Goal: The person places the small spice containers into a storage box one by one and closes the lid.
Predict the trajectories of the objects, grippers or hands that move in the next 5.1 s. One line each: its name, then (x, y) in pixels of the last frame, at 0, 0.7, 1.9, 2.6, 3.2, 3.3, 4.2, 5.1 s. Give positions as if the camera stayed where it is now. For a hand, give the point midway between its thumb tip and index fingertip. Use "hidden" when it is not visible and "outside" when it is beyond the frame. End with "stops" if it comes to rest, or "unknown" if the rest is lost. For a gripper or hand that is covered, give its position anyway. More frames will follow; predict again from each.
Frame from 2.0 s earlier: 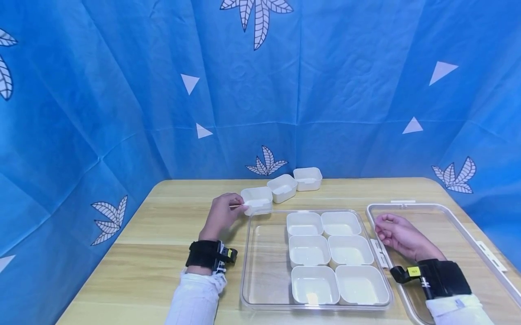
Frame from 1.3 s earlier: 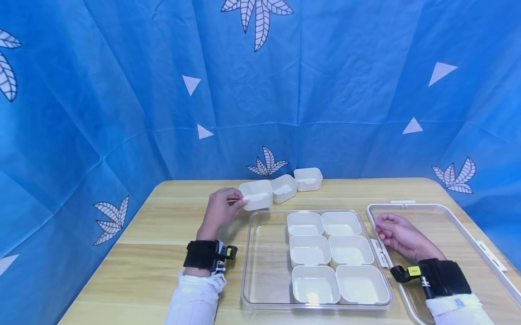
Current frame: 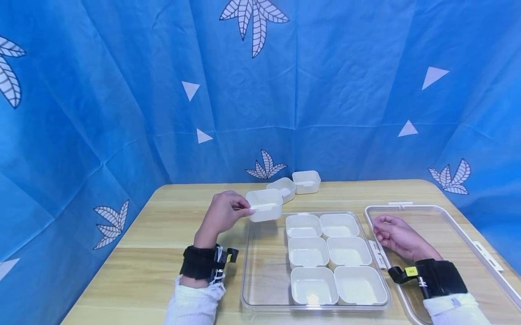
small white square container: (264, 205) (267, 214) (269, 227) (269, 231) stops
left hand: (246, 212) (248, 220) (251, 232) (249, 236) (249, 240) (249, 240) (247, 224) (247, 224)
right hand: (368, 225) (368, 224) (369, 224) (368, 223) (369, 223) (369, 223) (366, 219) (329, 181)

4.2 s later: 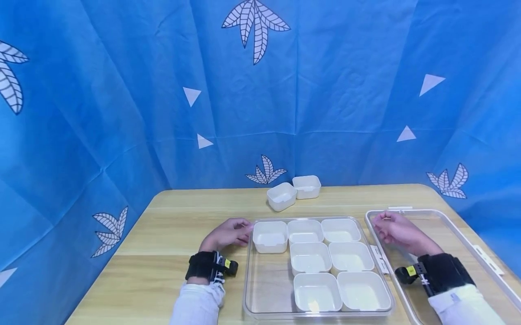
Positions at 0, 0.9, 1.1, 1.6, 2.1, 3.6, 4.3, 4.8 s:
small white square container: (307, 187) (307, 187) (307, 187) (306, 188) (306, 188) (316, 184) (318, 185) (318, 189)
right hand: (368, 223) (329, 186) (322, 185) (315, 183) (315, 183) (326, 178) (328, 178) (328, 182)

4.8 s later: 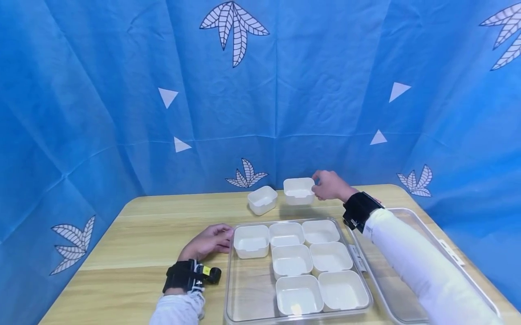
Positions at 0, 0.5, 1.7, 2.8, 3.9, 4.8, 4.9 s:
small white square container: (299, 190) (297, 198) (291, 212) (275, 233) (259, 249) (254, 263) (253, 264)
right hand: (308, 184) (305, 191) (300, 205) (286, 225) (271, 239) (262, 253) (262, 254)

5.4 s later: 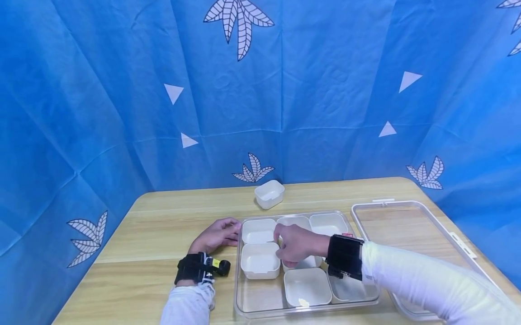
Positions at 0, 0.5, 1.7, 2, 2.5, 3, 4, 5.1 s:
left hand: (236, 228) (235, 228) (236, 226) (236, 226) (235, 225) (238, 219) (256, 208) (254, 205)
right hand: (271, 250) (269, 258) (315, 221) (335, 216) (353, 227) (349, 238) (350, 240) (355, 231)

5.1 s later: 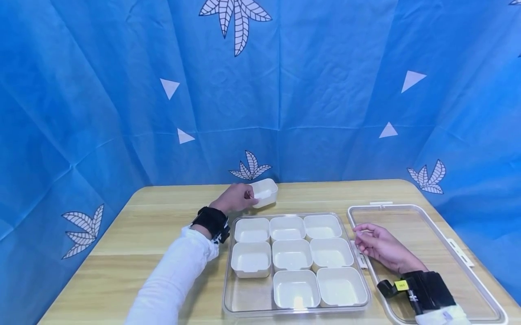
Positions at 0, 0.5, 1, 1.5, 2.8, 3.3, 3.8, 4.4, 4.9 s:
small white square container: (263, 193) (264, 192) (265, 191) (263, 191) (259, 203) (259, 210) (258, 215) (255, 222) (256, 230)
left hand: (249, 203) (250, 202) (249, 201) (247, 201) (241, 214) (241, 222) (240, 227) (236, 235) (235, 244)

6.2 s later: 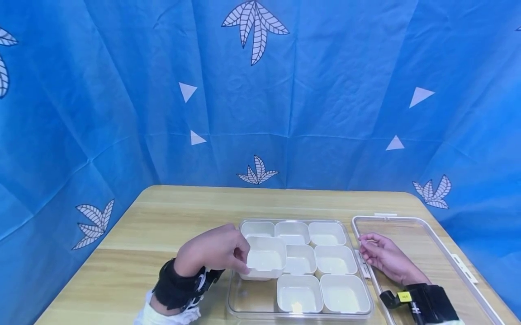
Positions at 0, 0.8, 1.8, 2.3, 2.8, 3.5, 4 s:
small white square container: (265, 258) (263, 267) (258, 278) (258, 285) (256, 290) (254, 293) (254, 293)
left hand: (239, 272) (236, 282) (226, 294) (227, 302) (228, 302) (235, 298) (250, 279)

